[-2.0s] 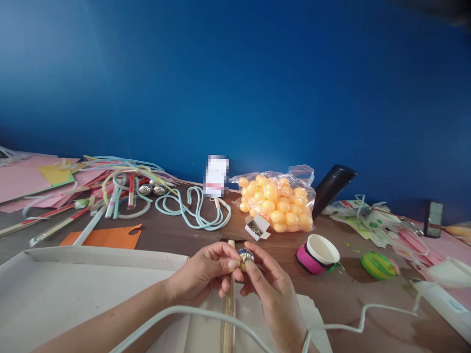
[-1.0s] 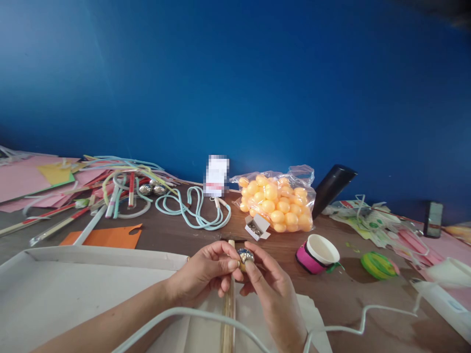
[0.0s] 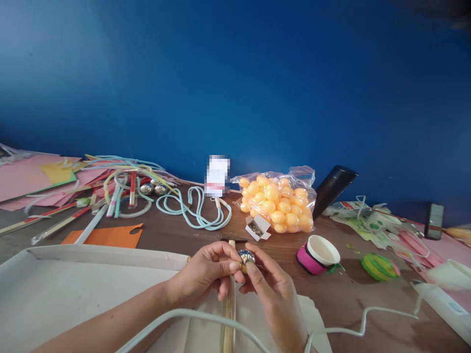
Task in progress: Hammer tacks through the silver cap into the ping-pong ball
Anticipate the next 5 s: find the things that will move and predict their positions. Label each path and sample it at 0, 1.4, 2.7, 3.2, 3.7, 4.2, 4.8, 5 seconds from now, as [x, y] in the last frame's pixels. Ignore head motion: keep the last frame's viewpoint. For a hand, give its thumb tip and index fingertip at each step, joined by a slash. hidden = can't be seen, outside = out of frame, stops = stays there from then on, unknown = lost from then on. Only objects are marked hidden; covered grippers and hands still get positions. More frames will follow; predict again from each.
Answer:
ping-pong ball covered with silver tacks: [247, 260] [246, 256] [256, 251] [255, 251] [246, 256] [243, 258] stops
left hand: [239, 261]/[236, 262] [241, 262]/[236, 263] [248, 325]/[259, 329] [234, 258]/[235, 253] [236, 256]/[238, 259] stops
right hand: [251, 261]/[247, 246] [251, 262]/[249, 244] [260, 252]/[259, 240] [260, 253]/[260, 239] [252, 256]/[250, 242] [248, 260]/[244, 246] stops

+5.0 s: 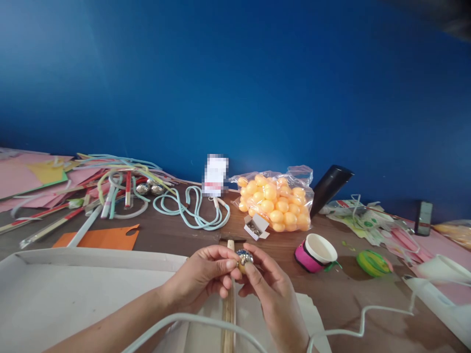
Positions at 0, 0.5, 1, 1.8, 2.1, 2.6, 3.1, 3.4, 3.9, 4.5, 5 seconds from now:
left hand: [236, 259]/[237, 261] [237, 260]/[237, 263] [237, 260]/[235, 264] [237, 260]/[237, 267] [237, 260]/[236, 266] [238, 261]/[233, 266] [239, 264]/[230, 264] [240, 264]/[230, 264] [240, 262]/[234, 267] [237, 262]/[232, 271] [238, 263]/[234, 272]

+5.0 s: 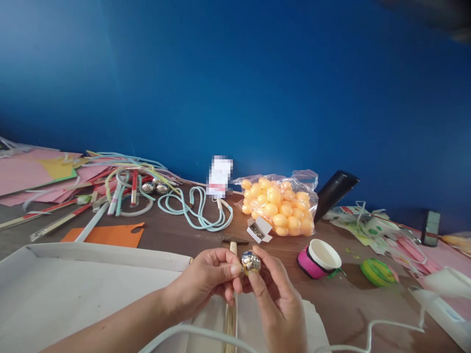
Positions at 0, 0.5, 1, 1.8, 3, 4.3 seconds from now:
left hand: [242, 265]/[238, 274] [243, 264]/[238, 273] [246, 266]/[239, 274] [248, 268]/[238, 275] [245, 269]/[233, 272] [236, 252]/[241, 254]
right hand: [255, 273]/[256, 251] [256, 271]/[255, 250] [256, 270]/[254, 250] [255, 271]/[253, 250] [253, 276]/[251, 255] [249, 265]/[246, 249]

